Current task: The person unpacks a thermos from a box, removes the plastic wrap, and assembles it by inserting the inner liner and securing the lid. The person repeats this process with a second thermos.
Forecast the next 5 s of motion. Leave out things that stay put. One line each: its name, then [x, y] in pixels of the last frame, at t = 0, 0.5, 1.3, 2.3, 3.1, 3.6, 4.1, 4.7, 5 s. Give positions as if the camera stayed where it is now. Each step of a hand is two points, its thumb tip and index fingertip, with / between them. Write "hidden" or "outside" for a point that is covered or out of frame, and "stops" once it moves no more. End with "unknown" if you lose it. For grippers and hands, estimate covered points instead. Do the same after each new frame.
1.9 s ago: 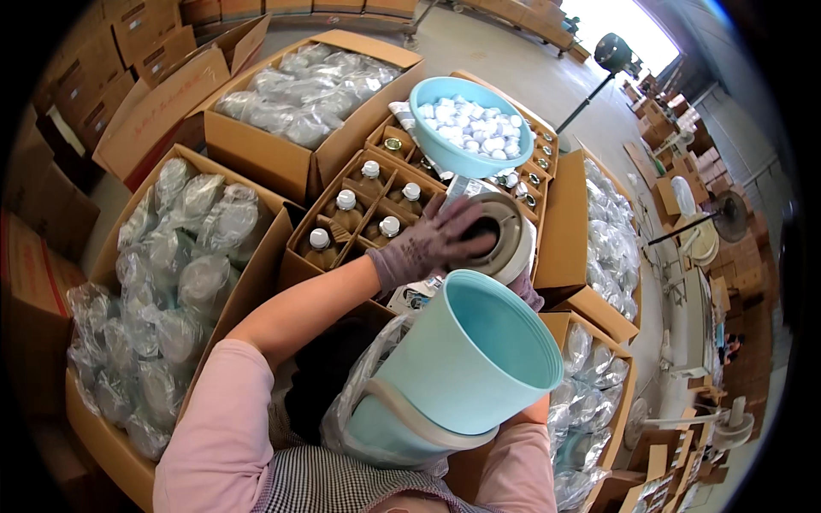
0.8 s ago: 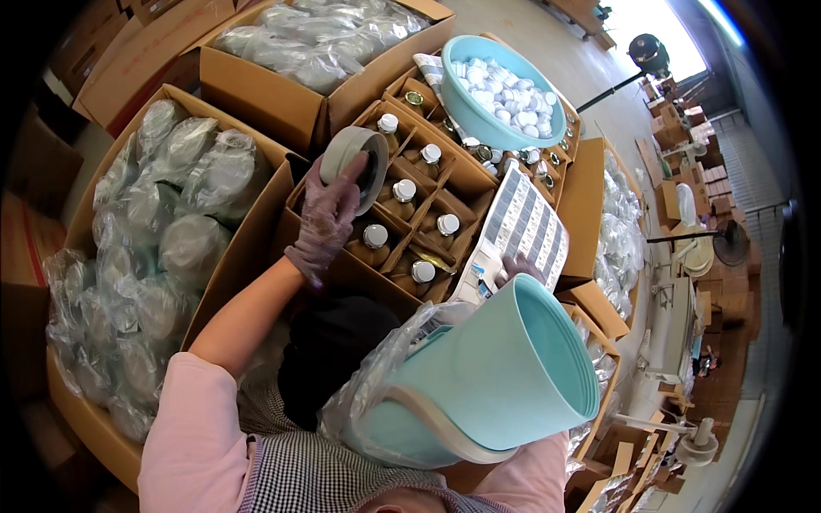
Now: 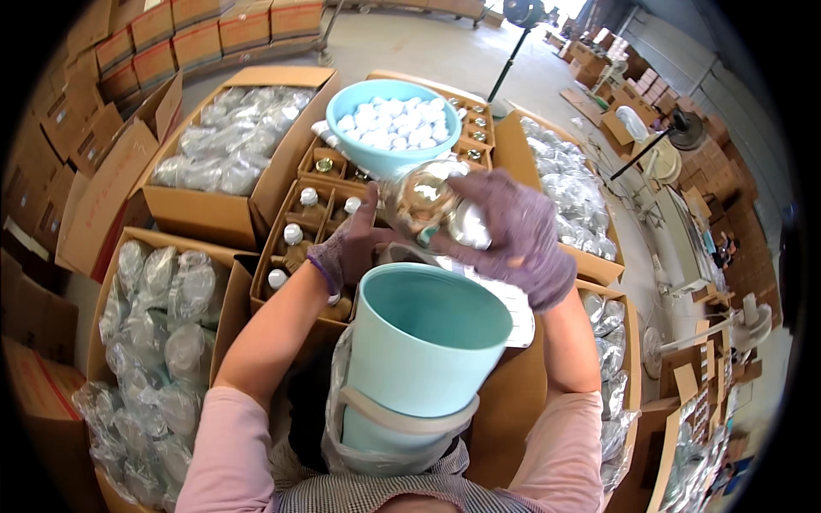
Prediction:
light blue thermos body: [417, 366] [429, 376] [429, 385] [433, 412] [438, 422] [435, 411] [435, 411] [440, 407] [451, 427]
grey round screw-on thermos base: [400, 212] [396, 220] [387, 240] [393, 277] [394, 279] [445, 197] [441, 181] [462, 326] [482, 351]
silver glass thermos liner: [439, 208] [474, 237] [451, 323] [438, 360] [450, 355] [458, 351] [458, 351] hidden hidden
left hand: [385, 199]/[417, 215] [401, 233]/[430, 225] [385, 297]/[392, 288] [392, 328]/[396, 325] [394, 332]/[401, 327] [434, 277]/[379, 161] [386, 241]/[388, 186] [437, 348]/[456, 309] [474, 382]/[487, 339]
right hand: [441, 243]/[447, 182] [517, 218]/[513, 160] [450, 343]/[422, 291] [432, 374]/[438, 338] [415, 363]/[431, 334] [466, 213]/[484, 144] [509, 217]/[494, 173] [508, 287]/[462, 279] [505, 317]/[456, 306]

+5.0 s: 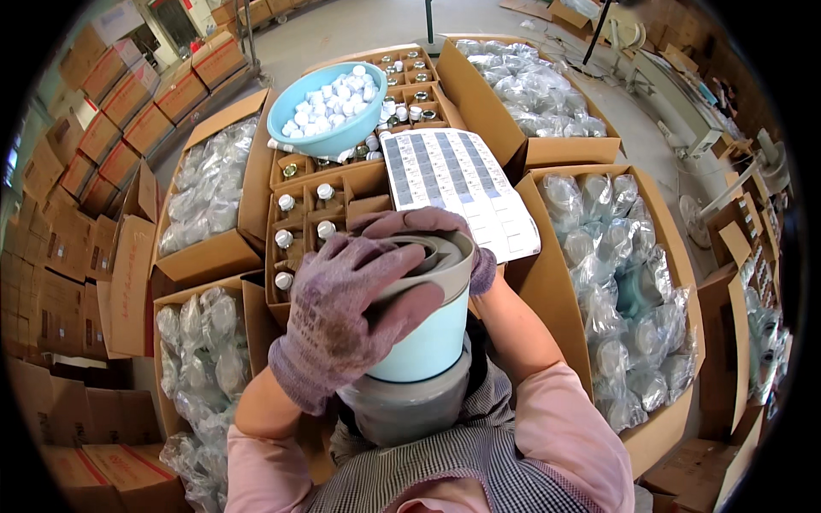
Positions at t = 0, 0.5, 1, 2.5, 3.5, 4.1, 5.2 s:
light blue thermos body: [417, 353] [382, 340] [381, 337] [422, 365] [448, 341] [624, 258] [631, 290]
grey round screw-on thermos base: [417, 267] [360, 253] [369, 254] [431, 268] [447, 222] [580, 193] hidden
clear plastic bag of blue thermos: [408, 410] [408, 410] [408, 410] [394, 433] [444, 288] [623, 258] [625, 284]
left hand: [416, 300]/[412, 252] [290, 226]/[313, 198] [286, 234]/[327, 198] [361, 395]/[368, 352] [377, 389]/[361, 363] [633, 239]/[638, 230] [605, 336]/[620, 334]
right hand: [430, 225]/[381, 235] [441, 221]/[392, 198] [429, 226]/[385, 186] [441, 258]/[437, 247] [503, 220]/[487, 211] [634, 321]/[670, 313] [664, 287]/[661, 283]

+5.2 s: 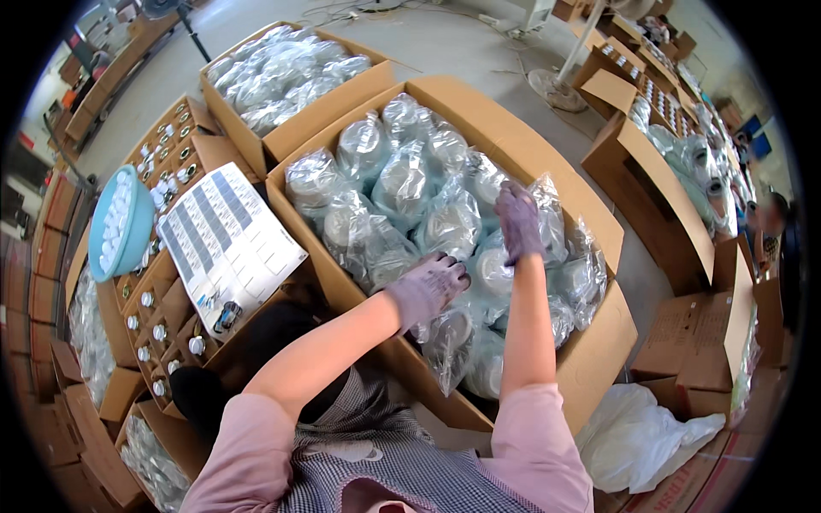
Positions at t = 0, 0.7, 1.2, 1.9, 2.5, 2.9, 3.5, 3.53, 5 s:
pink thermos: hidden hidden hidden hidden hidden [71, 419] [71, 419] [71, 419] [128, 389]
clear plastic bag of pink thermos: hidden hidden hidden hidden hidden [70, 417] [70, 417] [70, 417] [109, 394]
left hand: [441, 298]/[464, 285] [287, 431]/[276, 416] [243, 439]/[231, 429] [168, 447]/[159, 444] [138, 356]/[122, 350] [138, 352]/[143, 361] [123, 382]/[116, 376] [129, 377]/[122, 369] [147, 382]/[146, 379]
right hand: [504, 197]/[504, 192] [259, 295]/[259, 280] [266, 292]/[266, 276] [441, 133]/[448, 122] [204, 335]/[192, 331] [204, 346]/[199, 342] [200, 353]/[194, 348] stops

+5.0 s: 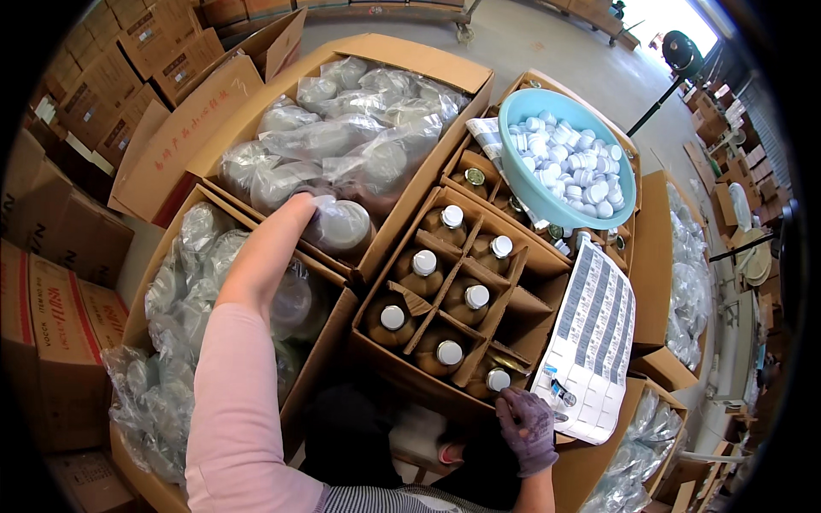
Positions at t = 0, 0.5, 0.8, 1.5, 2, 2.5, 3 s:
pink thermos: [341, 228] [344, 229] [342, 230] [310, 158] [462, 493] outside [497, 494]
clear plastic bag of pink thermos: [339, 223] [341, 223] [336, 227] [295, 140] hidden hidden outside
left hand: [331, 216]/[330, 208] [307, 231]/[312, 221] [303, 232]/[305, 226] [255, 166]/[263, 153] [366, 454]/[359, 414] [439, 480]/[458, 455] outside
right hand: [502, 404]/[505, 395] [500, 405]/[503, 396] [499, 403]/[503, 394] [493, 398]/[498, 393] [542, 368]/[539, 311] [542, 477]/[594, 408] outside/[588, 485]

